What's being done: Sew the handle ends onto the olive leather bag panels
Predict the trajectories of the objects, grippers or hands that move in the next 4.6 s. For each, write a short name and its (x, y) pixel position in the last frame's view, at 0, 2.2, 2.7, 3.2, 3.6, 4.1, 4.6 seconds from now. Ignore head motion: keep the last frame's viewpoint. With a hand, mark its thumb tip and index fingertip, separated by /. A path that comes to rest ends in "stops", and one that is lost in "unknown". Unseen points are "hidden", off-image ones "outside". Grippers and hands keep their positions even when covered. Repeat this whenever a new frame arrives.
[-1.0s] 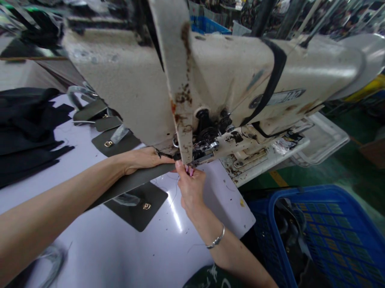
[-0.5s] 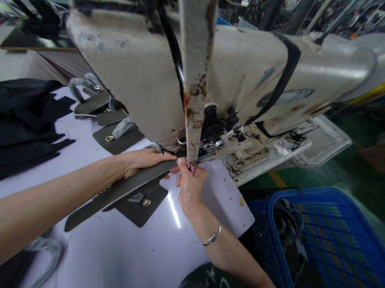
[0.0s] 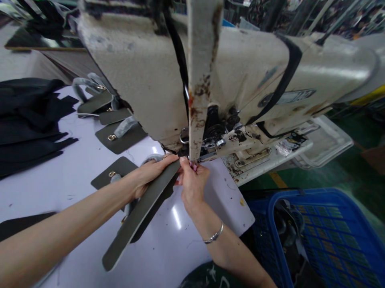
olive leather panel with wrapped handle: (143, 210) hidden (149, 143) stops
olive leather panel with wrapped handle: (115, 178) (115, 178) (115, 178) (119, 197) (140, 211) (146, 162) (153, 155)
pink thread snips: (194, 166) hidden hidden (196, 205) (185, 201) (205, 174) (203, 168)

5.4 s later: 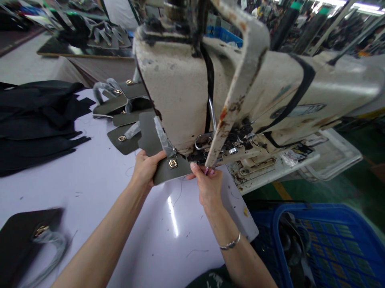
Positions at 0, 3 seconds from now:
olive leather panel with wrapped handle: (164, 149) (145, 191)
left hand: (172, 153)/(159, 145) (176, 178)/(175, 180)
right hand: (192, 163)/(190, 174) (194, 169)/(198, 179)

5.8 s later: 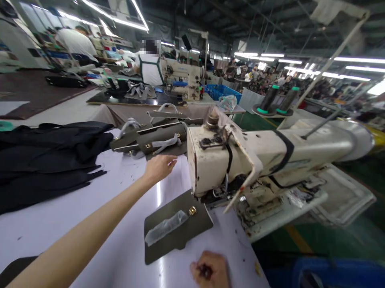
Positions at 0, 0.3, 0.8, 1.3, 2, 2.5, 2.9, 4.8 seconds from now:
olive leather panel with wrapped handle: (176, 226) (176, 226) (178, 228) (178, 227) (179, 229) (179, 229) (179, 220) (159, 218)
pink thread snips: (206, 271) (221, 223) (223, 216) (228, 212) (227, 215) (221, 224) (226, 223) (219, 211)
left hand: (175, 159)/(176, 160) (194, 267)/(191, 280) (203, 230)/(201, 243) (202, 228)/(203, 244) (202, 226)/(205, 236) (204, 228)/(208, 244) (176, 246)/(177, 228) unknown
right hand: (188, 263)/(193, 281) (211, 217)/(211, 217) (210, 214)/(213, 225) (210, 219)/(209, 216) (212, 217)/(212, 231) (207, 221)/(208, 242) (207, 222)/(208, 236) (204, 204)/(205, 219)

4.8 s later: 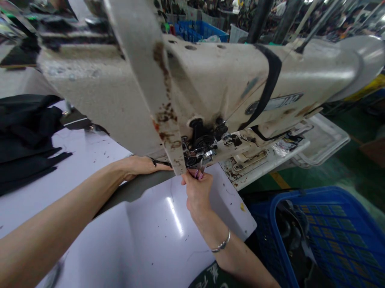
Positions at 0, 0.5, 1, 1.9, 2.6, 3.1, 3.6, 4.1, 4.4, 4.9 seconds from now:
olive leather panel with wrapped handle: (135, 188) (130, 189) (135, 211) (195, 212) (195, 209) (193, 210) (188, 209) (190, 212) (190, 207) (190, 200)
pink thread snips: (200, 171) (191, 175) (192, 173) (205, 166) (205, 174) (207, 177) (210, 178) (208, 181) (214, 173) (211, 169)
right hand: (183, 168)/(185, 181) (177, 168)/(174, 180) (177, 168)/(173, 177) (181, 171)/(184, 173) (182, 182)/(186, 185) (185, 183)/(185, 187) (189, 185)/(189, 184) (193, 188)/(192, 186) (190, 186)/(195, 188) (190, 180)/(193, 181)

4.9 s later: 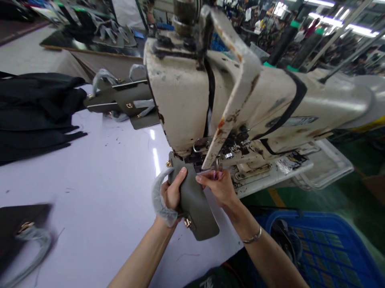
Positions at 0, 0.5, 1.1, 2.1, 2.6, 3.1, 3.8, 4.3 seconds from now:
olive leather panel with wrapped handle: (191, 198) (190, 189) (187, 188) (171, 181) (168, 179) (169, 179) (177, 183) (178, 184)
pink thread snips: (217, 172) (215, 167) (214, 169) (207, 167) (206, 167) (207, 168) (202, 173) (205, 175)
right hand: (195, 179)/(197, 180) (193, 167)/(197, 174) (194, 165)/(196, 169) (190, 166)/(191, 174) (189, 166)/(189, 170) (189, 166)/(190, 171) (182, 173)/(185, 179) (186, 173)/(187, 182)

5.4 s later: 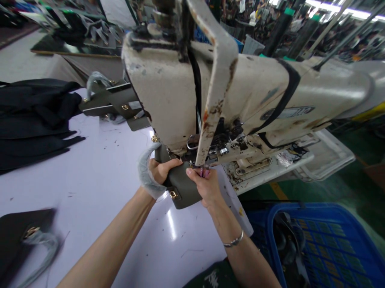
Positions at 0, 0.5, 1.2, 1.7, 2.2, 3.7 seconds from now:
olive leather panel with wrapped handle: (178, 178) (178, 176) (176, 174) (177, 173) (176, 170) (179, 173)
pink thread snips: (204, 171) (204, 170) (202, 177) (213, 162) (212, 161) (208, 168)
right hand: (186, 171)/(195, 181) (186, 169)/(197, 179) (192, 173)/(203, 188) (198, 170)/(205, 173) (199, 167)/(210, 173) (190, 171)/(201, 174)

